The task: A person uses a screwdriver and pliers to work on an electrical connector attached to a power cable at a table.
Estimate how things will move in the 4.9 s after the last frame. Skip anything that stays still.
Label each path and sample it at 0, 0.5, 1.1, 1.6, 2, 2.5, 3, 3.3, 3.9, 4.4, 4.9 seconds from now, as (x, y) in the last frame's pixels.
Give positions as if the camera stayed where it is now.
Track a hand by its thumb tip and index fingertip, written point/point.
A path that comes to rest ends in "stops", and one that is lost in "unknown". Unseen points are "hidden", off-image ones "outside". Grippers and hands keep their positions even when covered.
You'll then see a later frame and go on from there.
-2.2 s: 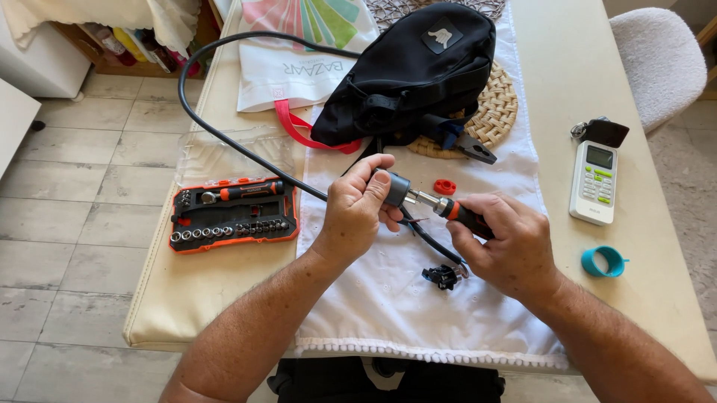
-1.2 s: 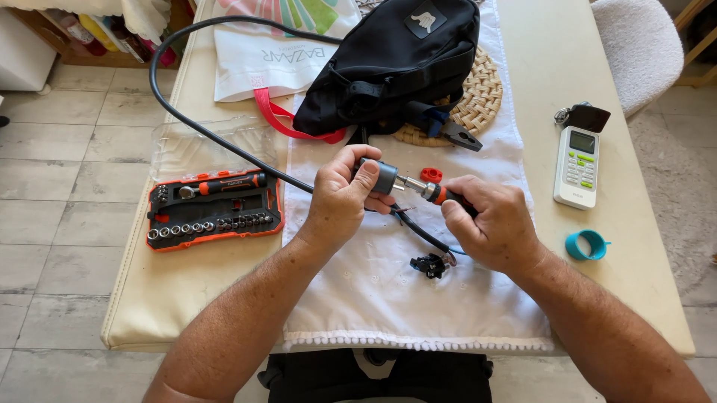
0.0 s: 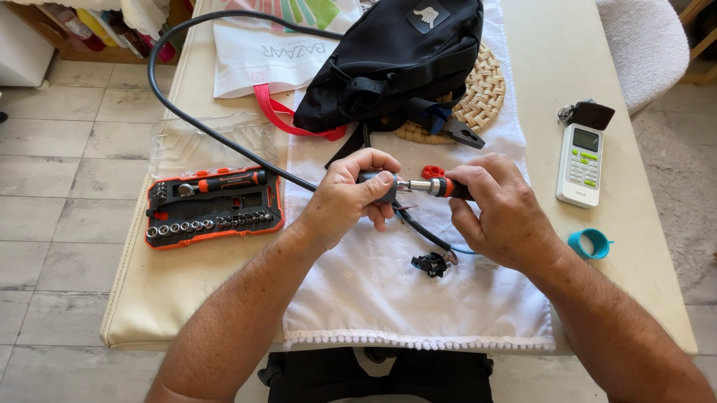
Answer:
black and orange screwdriver: (443, 187) (445, 184) (447, 186) (443, 189) (476, 210) (449, 222) (448, 209) (451, 205) (496, 172) (474, 178) (452, 235)
dark grey plug housing: (376, 185) (376, 183) (377, 184) (376, 184) (383, 189) (396, 198) (401, 205) (402, 205) (387, 193) (383, 188) (394, 201)
round plug insert with metal pins: (400, 185) (399, 184) (401, 186) (401, 186) (407, 190) (417, 198) (423, 206) (425, 207) (413, 196) (408, 193) (418, 205)
left hand: (390, 172)/(399, 170) (399, 207)/(396, 173) (402, 209)/(397, 176) (403, 207)/(398, 174) (409, 212)/(404, 177) (410, 217)/(416, 179) (418, 225)/(424, 186) (420, 227)/(424, 189) (409, 216)/(408, 180) (407, 212)/(408, 173) (415, 226)/(420, 188)
right hand: (456, 197)/(450, 172) (450, 192)/(450, 169) (457, 190)/(455, 170) (449, 185)/(443, 171) (442, 195)/(453, 190) (415, 205)/(418, 199) (425, 214)/(426, 210) (432, 214)/(428, 210) (470, 178)/(470, 180) (471, 187)/(464, 180) (419, 218)/(418, 207)

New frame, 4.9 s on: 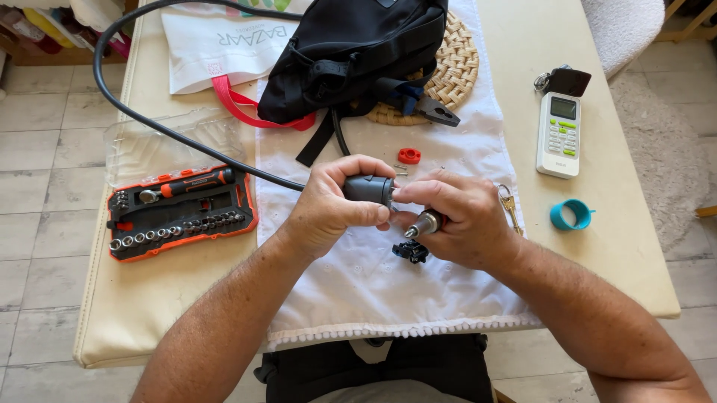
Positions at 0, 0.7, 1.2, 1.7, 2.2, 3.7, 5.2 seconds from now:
black and orange screwdriver: (428, 222) (471, 160) (471, 153) (440, 164) (415, 173) (474, 159) (443, 181)
dark grey plug housing: (367, 190) (350, 189) (350, 193) (347, 171) (343, 159) (333, 155) (333, 155)
round plug insert with metal pins: (392, 193) (450, 159) (449, 164) hidden hidden hidden (451, 153)
red plastic plug cap: (409, 156) (409, 156) (409, 156) (409, 156) (403, 157) (436, 169) (411, 203)
black power cable: (105, 91) (105, 91) (105, 91) (105, 91) (105, 91) (109, 93) (120, 97)
left hand: (391, 215)/(394, 174) (343, 211)/(363, 163) (344, 216)/(362, 169) (356, 187)/(356, 154) (351, 175)/(334, 143) (367, 194)/(370, 194) (380, 184)/(386, 190)
right hand: (392, 207)/(391, 195) (468, 158)/(461, 154) (455, 155)/(449, 139) (427, 158)/(421, 131) (421, 167)/(409, 152) (451, 178)/(428, 162) (424, 208)/(420, 193)

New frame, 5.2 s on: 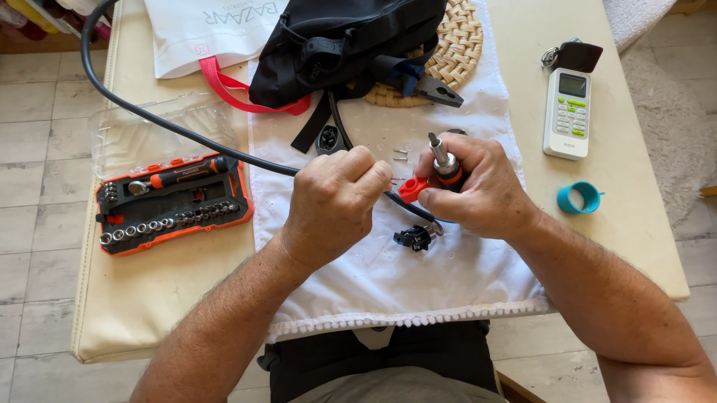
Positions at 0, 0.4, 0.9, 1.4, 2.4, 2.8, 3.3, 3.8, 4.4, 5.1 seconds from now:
black and orange screwdriver: (446, 166) (439, 173) (433, 178) (430, 172) (438, 160) (437, 159) (437, 161) (441, 159) (441, 163) (340, 137)
red plastic plug cap: (412, 189) (409, 192) (406, 196) (404, 194) (408, 174) (405, 172) (394, 178) (375, 184) hidden hidden
black power cable: (95, 82) (96, 84) (96, 87) (95, 86) (97, 84) (97, 83) (97, 83) (97, 86) (86, 87) (12, 94)
left hand: (379, 170)/(386, 177) (374, 169)/(386, 181) (375, 175)/(380, 189) (382, 179)/(383, 189) (390, 174)/(388, 162) (384, 174)/(384, 168) (393, 191)/(400, 147) (384, 186)/(388, 164) (387, 178)/(387, 177) (256, 110)/(270, 97)
right hand: (426, 195)/(422, 179) (421, 196)/(416, 186) (415, 198)/(410, 187) (413, 192)/(408, 182) (413, 185)/(407, 163) (412, 185)/(408, 160) (406, 182)/(408, 163) (405, 181)/(414, 162) (405, 181)/(415, 169) (321, 163)/(326, 116)

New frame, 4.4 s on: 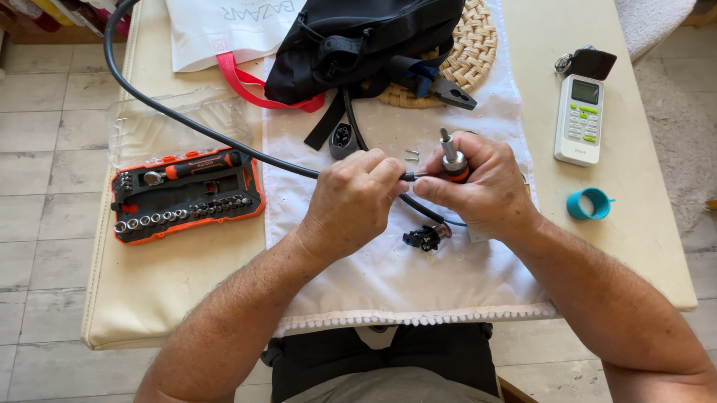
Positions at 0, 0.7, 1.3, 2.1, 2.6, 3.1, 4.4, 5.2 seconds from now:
black and orange screwdriver: (454, 163) (354, 134) (462, 140) (476, 163) (474, 165) (466, 167) stops
dark grey plug housing: (343, 140) (335, 142) (423, 139) (441, 158) (437, 159) (428, 163) stops
black power cable: (117, 75) (35, 79) (42, 78) (103, 69) (102, 71) (103, 72) (103, 73) (103, 81)
left hand: (400, 176)/(399, 176) (280, 103)/(293, 91) (345, 122)/(352, 108) (391, 157)/(399, 157) (392, 159)/(397, 162) (394, 162)/(397, 165) (371, 167)/(389, 144) (377, 171)/(394, 159)
right hand: (417, 180)/(428, 168) (334, 160)/(340, 113) (414, 164)/(430, 117) (436, 186)/(433, 139) (435, 187)/(431, 143) (423, 190)/(424, 142) stops

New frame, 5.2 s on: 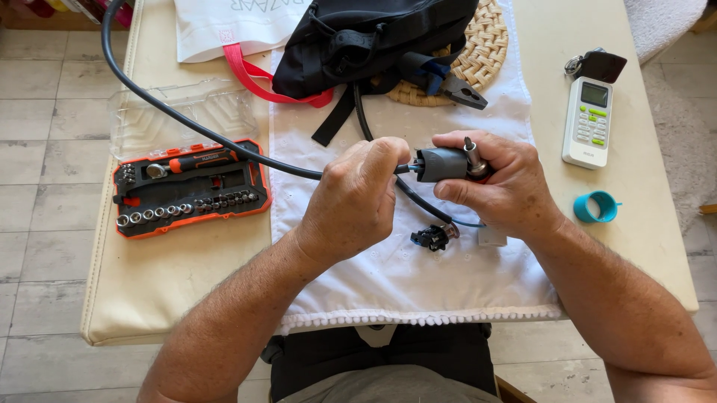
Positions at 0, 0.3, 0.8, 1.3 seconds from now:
black and orange screwdriver: (477, 167) (475, 168) (489, 164) (511, 167)
dark grey plug housing: (441, 165) (440, 166) (457, 155) (489, 175)
left hand: (390, 169)/(409, 158) (392, 171)/(410, 163) (397, 164)/(417, 154) (417, 173)/(428, 163)
right hand: (434, 188)/(438, 138) (431, 190)/(437, 141) (458, 183)/(449, 139) (512, 197)/(471, 154)

